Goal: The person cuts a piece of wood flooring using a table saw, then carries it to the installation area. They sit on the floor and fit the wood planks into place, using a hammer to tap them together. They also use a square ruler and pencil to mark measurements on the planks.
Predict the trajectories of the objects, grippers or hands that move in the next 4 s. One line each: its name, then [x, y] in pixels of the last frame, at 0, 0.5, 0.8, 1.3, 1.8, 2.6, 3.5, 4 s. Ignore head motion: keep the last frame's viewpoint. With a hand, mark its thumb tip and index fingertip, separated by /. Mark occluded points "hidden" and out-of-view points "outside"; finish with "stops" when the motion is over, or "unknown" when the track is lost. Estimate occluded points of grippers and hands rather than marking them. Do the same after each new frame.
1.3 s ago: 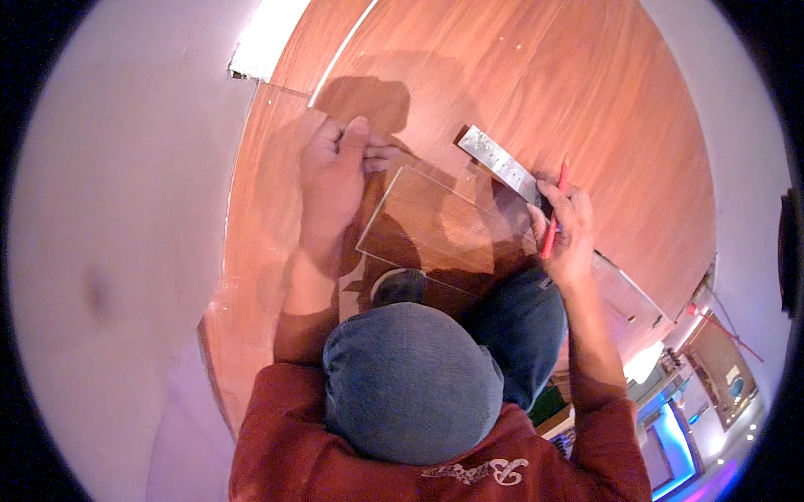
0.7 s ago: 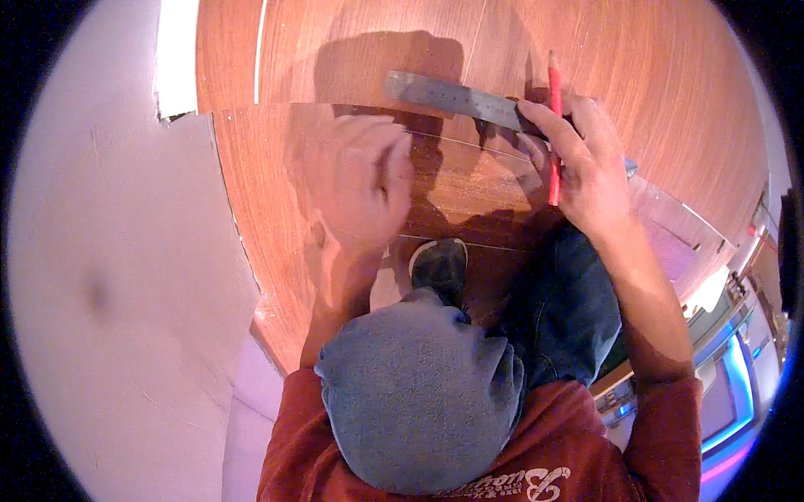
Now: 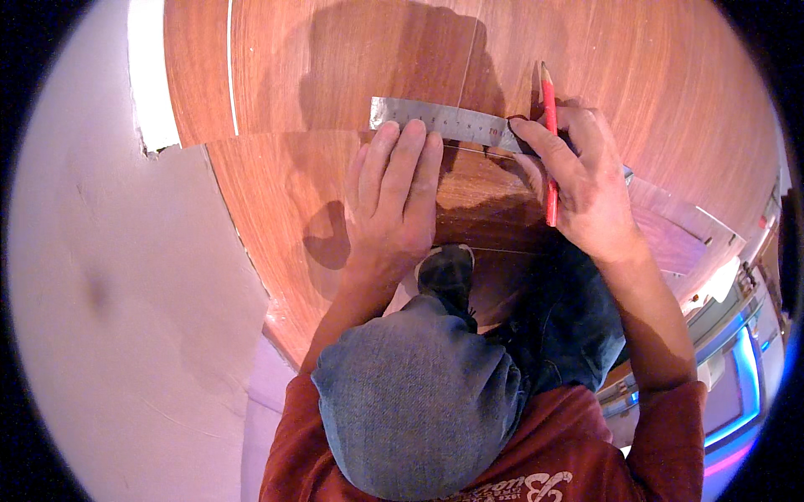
steel square ruler with black handle: [475, 127] [472, 131] [473, 130] [474, 129] [474, 128] [518, 139] [504, 137] [507, 133]
red carpenter pencil: [550, 144] [549, 145] [551, 143] [551, 142] [552, 141] [474, 76] [402, 39] [431, 4]
left hand: [425, 175]/[431, 139] [424, 177]/[430, 142] [425, 176]/[429, 141] [428, 179]/[432, 144] [430, 177]/[436, 140] [452, 188]/[449, 133] stops
right hand: [530, 161]/[521, 124] [537, 165]/[519, 125] [536, 165]/[521, 125] [527, 164]/[522, 126] [528, 163]/[522, 125] [431, 103]/[420, 97] [372, 83]/[390, 81] [408, 47]/[410, 44]

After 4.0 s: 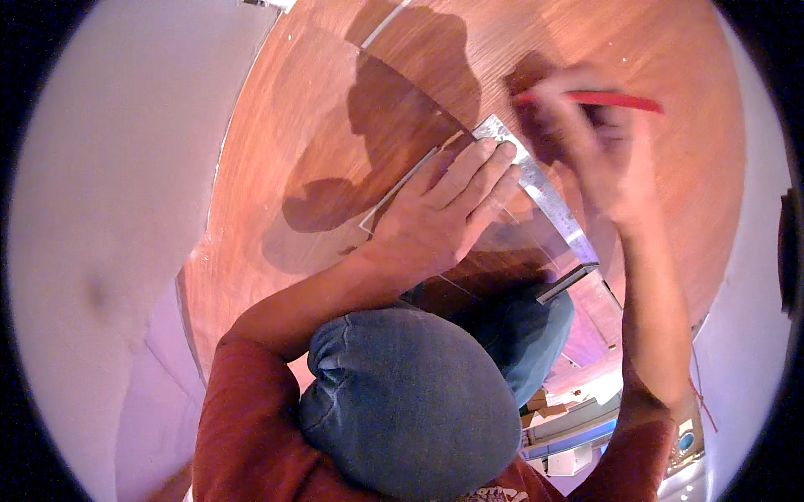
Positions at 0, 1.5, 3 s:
steel square ruler with black handle: [551, 201] [564, 184] hidden
red carpenter pencil: [588, 98] [622, 158] hidden
left hand: [479, 214]/[511, 173] outside unknown
right hand: [552, 109]/[547, 104] [606, 133]/[615, 130] unknown

